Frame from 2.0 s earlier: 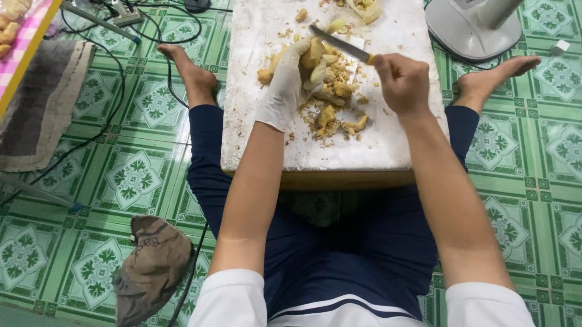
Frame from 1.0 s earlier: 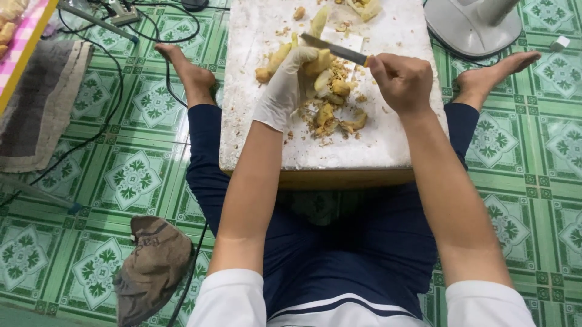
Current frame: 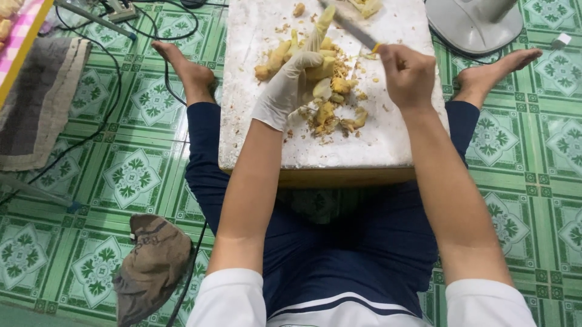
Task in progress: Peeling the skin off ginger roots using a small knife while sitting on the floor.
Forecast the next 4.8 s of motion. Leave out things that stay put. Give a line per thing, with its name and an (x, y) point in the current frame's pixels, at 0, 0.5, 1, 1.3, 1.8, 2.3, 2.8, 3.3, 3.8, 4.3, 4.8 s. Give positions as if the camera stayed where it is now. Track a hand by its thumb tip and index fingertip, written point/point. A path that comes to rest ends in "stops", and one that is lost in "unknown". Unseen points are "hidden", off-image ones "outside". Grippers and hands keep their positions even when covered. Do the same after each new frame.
small knife with yellow handle: (369, 43) (368, 41) (370, 40) (370, 41) (356, 58) (348, 63) (352, 56) (347, 66) (346, 63) (350, 56) (353, 49)
yellowish ginger piece: (317, 67) (313, 48) (300, 41) (301, 40) (301, 42) (290, 40) (305, 50) stops
left hand: (322, 60)/(332, 10) (305, 33)/(304, 60) (273, 24)/(300, 3) (281, 26)/(298, 8) (284, 29)/(301, 9) (280, 29)/(292, 8) (301, 41)/(313, 17) (299, 40)/(317, 15) (295, 40)/(314, 16) (294, 42)/(310, 37) (297, 41)/(310, 34)
right hand: (380, 46)/(380, 53) (379, 45)/(384, 54) (381, 45)/(383, 52) (382, 46)/(382, 52) (363, 63)/(369, 59) (356, 75)/(365, 63) (356, 69)/(366, 58) (354, 74)/(358, 73) (353, 72)/(357, 69) (357, 65)/(359, 63) (356, 59)/(370, 54)

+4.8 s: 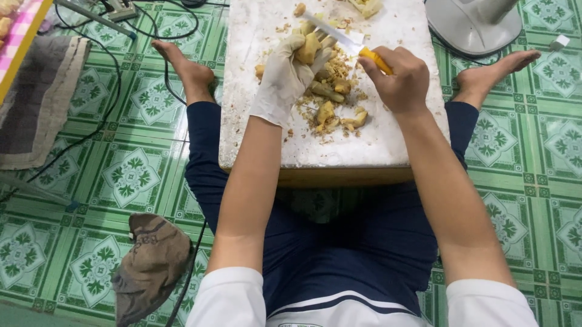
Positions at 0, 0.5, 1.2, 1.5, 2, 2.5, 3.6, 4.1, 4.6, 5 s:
small knife with yellow handle: (356, 47) (360, 45) (345, 54) stops
yellowish ginger piece: (308, 48) (303, 40) (296, 37) (295, 36) (293, 37) (297, 38) (300, 38) (300, 47) (300, 43) (298, 41)
left hand: (298, 39)/(312, 32) (308, 59)/(307, 13) (316, 40)/(297, 5) (309, 31)/(300, 6) (305, 30)/(300, 7) (310, 42)/(304, 7) (308, 43)/(306, 12) (296, 22)/(302, 18) (306, 32)/(300, 14) (318, 49)/(308, 13)
right hand: (358, 57)/(372, 53) (363, 58)/(377, 49) (350, 66)/(364, 55) stops

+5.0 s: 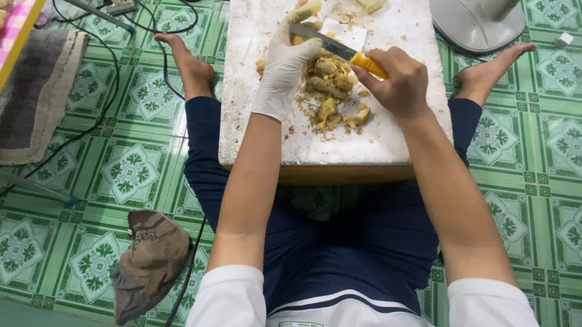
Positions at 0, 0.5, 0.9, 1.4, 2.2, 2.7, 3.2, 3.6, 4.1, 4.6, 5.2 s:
small knife with yellow handle: (346, 54) (350, 50) (349, 55) (340, 70) (339, 65) (341, 65) (343, 66) (344, 64) (347, 64) (349, 65) (352, 61)
yellowish ginger piece: (299, 39) (305, 45) (303, 41) (293, 39) (295, 37) (299, 39) (301, 37) (301, 36) (294, 32) (308, 37) (317, 35)
left hand: (320, 47)/(310, 10) (310, 45)/(316, 4) (261, 11)/(310, 10) (247, 13)/(292, 10) (255, 14)/(296, 7) (266, 14)/(304, 6) (286, 29)/(307, 1) (292, 25)/outside (270, 19)/(297, 6) (279, 28)/(304, 10) (300, 29)/(322, 13)
right hand: (352, 65)/(367, 53) (356, 59)/(366, 51) (360, 60)/(368, 81) (352, 72)/(352, 77) (347, 72)/(363, 62) (350, 73)/(364, 61) (351, 72)/(365, 63) (353, 72)/(366, 62) (359, 69)/(370, 63) stops

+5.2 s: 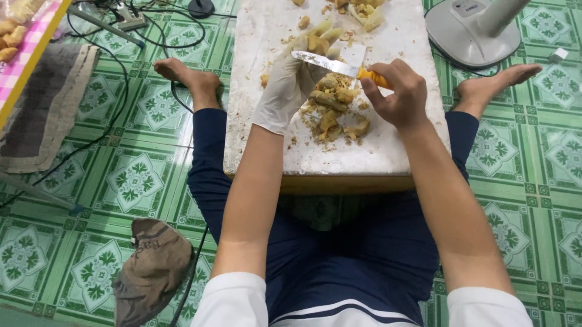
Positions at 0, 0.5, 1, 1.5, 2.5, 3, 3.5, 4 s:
small knife with yellow handle: (351, 71) (356, 68) (350, 68) (347, 68) (350, 63) (345, 65) (347, 64) (359, 51)
yellowish ginger piece: (317, 45) (325, 45) (329, 49) (334, 53) (328, 63) (318, 60) (319, 57) (316, 49)
left hand: (301, 40)/(322, 25) (307, 49)/(322, 36) (318, 56)/(326, 47) (324, 61)/(335, 53) (332, 74)/(345, 55) (335, 65)/(333, 42) (330, 67)/(331, 53) (325, 61)/(323, 37)
right hand: (362, 77)/(370, 71) (366, 74)/(372, 69) (357, 78)/(368, 64) (354, 79)/(365, 62) (356, 75)/(368, 59) (353, 77)/(366, 62) (354, 75)/(366, 61) (367, 65)/(378, 52)

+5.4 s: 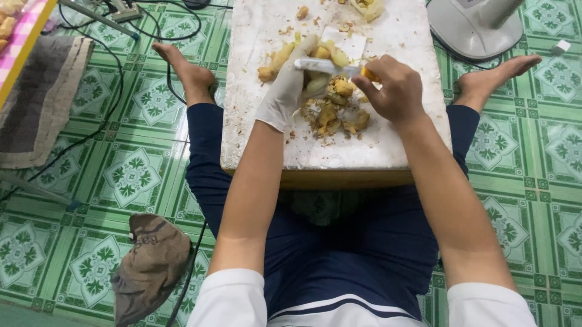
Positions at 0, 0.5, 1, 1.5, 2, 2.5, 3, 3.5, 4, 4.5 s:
small knife with yellow handle: (353, 71) (410, 23) (398, 26) (395, 28) (392, 26) (395, 23) (355, 67) (361, 65) (370, 54) (370, 57)
yellowish ginger piece: (320, 55) (291, 40) (287, 38) (307, 38) (314, 26) stops
brownish ginger piece: hidden (324, 58) (324, 58) (324, 58) (326, 61) (327, 56) (315, 47) (314, 51) (315, 51) (311, 54)
left hand: (310, 38)/(326, 73) (307, 36)/(299, 8) (303, 42)/(288, 22) (331, 56)/(327, 47) (342, 71)/(340, 70) (331, 57)/(336, 55) (300, 34)/(311, 38) (301, 37)/(310, 44) (301, 35)/(312, 39) (303, 34)/(316, 44)
right hand: (354, 77)/(367, 75) (409, 55)/(421, 34) (400, 49)/(406, 37) (398, 51)/(403, 38) (395, 49)/(401, 36) (396, 46)/(403, 33) (368, 76)/(366, 60) (377, 67)/(374, 60) (386, 60)/(383, 51) (386, 62)/(381, 53)

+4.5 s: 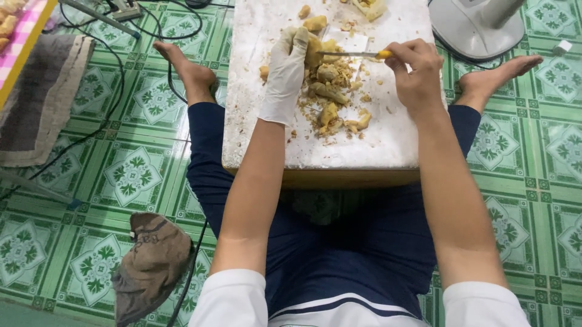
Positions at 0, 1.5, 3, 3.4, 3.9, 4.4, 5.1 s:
small knife with yellow handle: (371, 55) (378, 40) (389, 28) (385, 25) (405, 7) (408, 0) (383, 23)
brownish ginger piece: (312, 51) (318, 52) (320, 53) (325, 53) (319, 25) (323, 32) (331, 25)
left hand: (304, 31)/(317, 41) (310, 35)/(329, 40) (307, 31)/(327, 32) (319, 25)/(330, 37) outside/(319, 1) (335, 24)/outside (319, 6)/(346, 27)
right hand: (387, 60)/(383, 50) (389, 48)/(393, 38) (396, 40)/(397, 38) (391, 37)/(396, 37) (414, 20)/(409, 31) (413, 19)/(422, 15) (395, 27)/(407, 35)

